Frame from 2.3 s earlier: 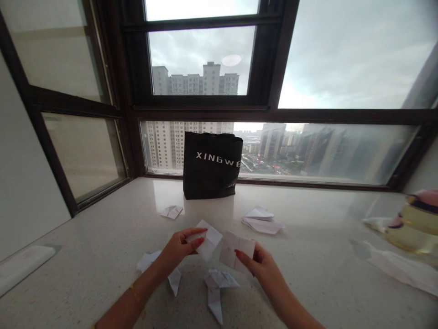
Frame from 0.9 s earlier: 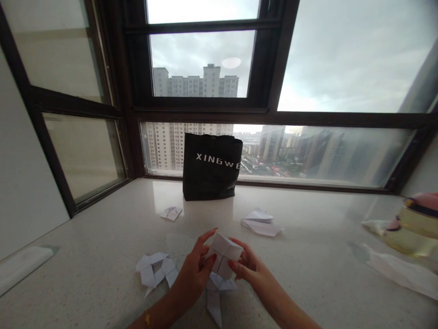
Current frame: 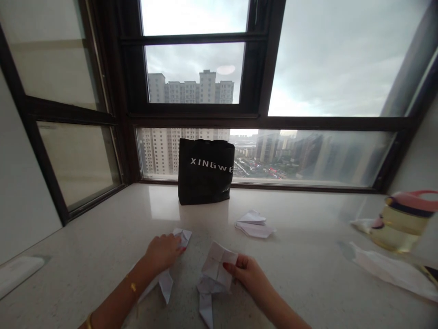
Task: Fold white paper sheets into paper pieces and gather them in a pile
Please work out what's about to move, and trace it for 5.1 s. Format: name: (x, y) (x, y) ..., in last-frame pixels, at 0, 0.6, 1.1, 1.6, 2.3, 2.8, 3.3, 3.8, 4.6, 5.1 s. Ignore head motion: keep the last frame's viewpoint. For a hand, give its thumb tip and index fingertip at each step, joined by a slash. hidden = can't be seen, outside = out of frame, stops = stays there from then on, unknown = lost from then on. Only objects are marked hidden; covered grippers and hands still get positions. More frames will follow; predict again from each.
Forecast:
square folded white paper: (220, 264) (216, 268) (216, 263) (217, 265) (238, 252) (261, 247) stops
square folded white paper: (181, 238) (198, 243) hidden hidden hidden hidden hidden hidden hidden hidden
V-shaped folded white paper: (207, 297) (207, 297) (207, 297) (207, 297) (207, 297) (207, 297) (209, 298) (221, 261) (222, 247) (219, 257)
V-shaped folded white paper: (164, 283) (164, 283) (164, 283) (164, 283) (164, 283) (164, 283) (164, 283) (164, 283) (194, 253) (207, 261)
left hand: (185, 246)/(181, 241) (202, 246)/(195, 226) (206, 248)/(219, 248) (212, 257)/(210, 237) (217, 267)/(216, 243) (208, 268)/(212, 262) (219, 300)/(209, 278) (187, 267)/(184, 252) (205, 247)/(207, 249) (213, 257)/(212, 261)
right hand: (224, 265)/(221, 269) (221, 271)/(219, 274) (222, 265)/(219, 268) (220, 267)/(221, 266) (243, 250)/(250, 261) (268, 246)/(272, 250) (262, 233)/(271, 230) (227, 262)/(231, 271) (234, 250)/(232, 257) (216, 275)/(212, 272)

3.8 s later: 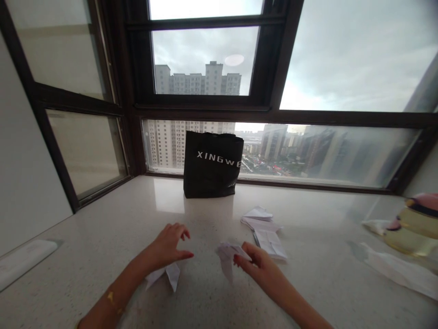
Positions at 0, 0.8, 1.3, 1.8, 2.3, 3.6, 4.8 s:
V-shaped folded white paper: (231, 256) (232, 242) (229, 252) hidden hidden hidden hidden
V-shaped folded white paper: (170, 273) (205, 246) (219, 255) (222, 257) (225, 255) (231, 262) hidden
V-shaped folded white paper: (154, 259) (154, 259) (154, 259) (154, 259) (154, 259) (154, 259) (220, 273)
left hand: (193, 259)/(190, 245) (212, 241)/(213, 243) (221, 251)/(219, 254) (223, 252)/(222, 237) (227, 257)/(225, 242) (218, 273)/(221, 248) (227, 271)/(228, 256)
right hand: (235, 257)/(238, 265) (241, 245)/(239, 251) (224, 269)/(219, 265) (229, 260)/(233, 262) (233, 255)/(238, 266) (233, 254)/(236, 261) (218, 280)/(225, 285)

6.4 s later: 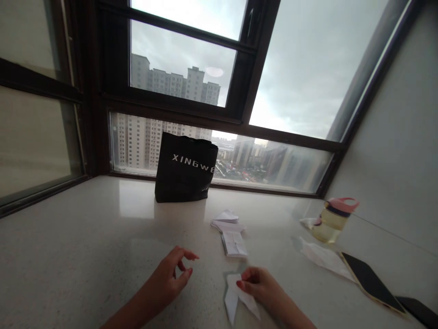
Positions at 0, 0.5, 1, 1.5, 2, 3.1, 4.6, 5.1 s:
V-shaped folded white paper: (236, 291) (241, 273) stops
left hand: (191, 271)/(198, 261) (184, 269)/(189, 266) (175, 262)/(179, 248) (169, 269)/(177, 253) (171, 269)/(177, 251) stops
right hand: (238, 281)/(242, 284) (246, 264)/(253, 260) (168, 295)/(179, 249) (169, 287)/(175, 255) (170, 289)/(175, 256) (170, 279)/(174, 255) (171, 282)/(175, 256) (167, 287)/(174, 256)

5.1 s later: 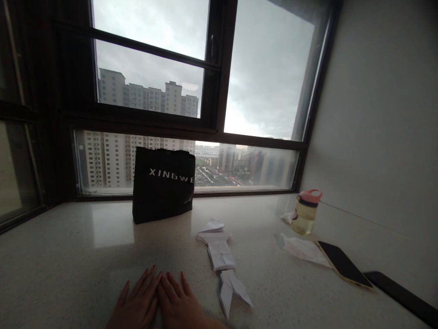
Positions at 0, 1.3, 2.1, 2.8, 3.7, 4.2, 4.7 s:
right hand: (146, 328)/(155, 286) (148, 322)/(155, 286) (149, 319)/(155, 285) (147, 323)/(155, 286) (146, 326)/(155, 285) (149, 321)/(155, 286) (148, 321)/(155, 286)

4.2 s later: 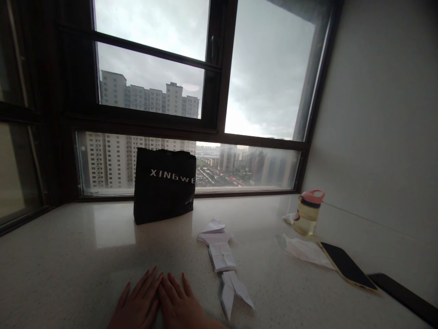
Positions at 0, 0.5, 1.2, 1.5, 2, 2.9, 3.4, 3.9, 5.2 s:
right hand: (149, 323)/(156, 287) (149, 323)/(156, 288) (150, 320)/(155, 288) (149, 323)/(156, 288) (148, 325)/(155, 287) outside/(156, 285) outside/(157, 288) stops

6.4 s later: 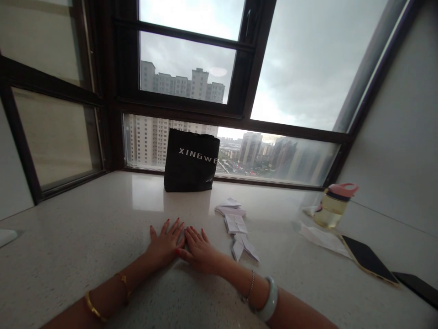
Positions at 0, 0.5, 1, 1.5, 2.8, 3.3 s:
square folded white paper: (235, 224) (235, 224) (235, 224) (234, 222) (214, 241) (214, 241)
long boat-shaped folded white paper: (230, 211) (230, 211) (230, 211) (224, 210) (198, 227) (200, 225)
left hand: (184, 240)/(184, 226) (186, 238)/(184, 225) (188, 238)/(185, 225) (190, 237)/(184, 223) (193, 234)/(195, 222) (189, 223)/(189, 211)
right hand: (177, 256)/(182, 232) (206, 211)/(203, 213) (235, 211)/(234, 206) (233, 213)/(231, 211) (224, 211)/(224, 207) (223, 219)/(212, 215)

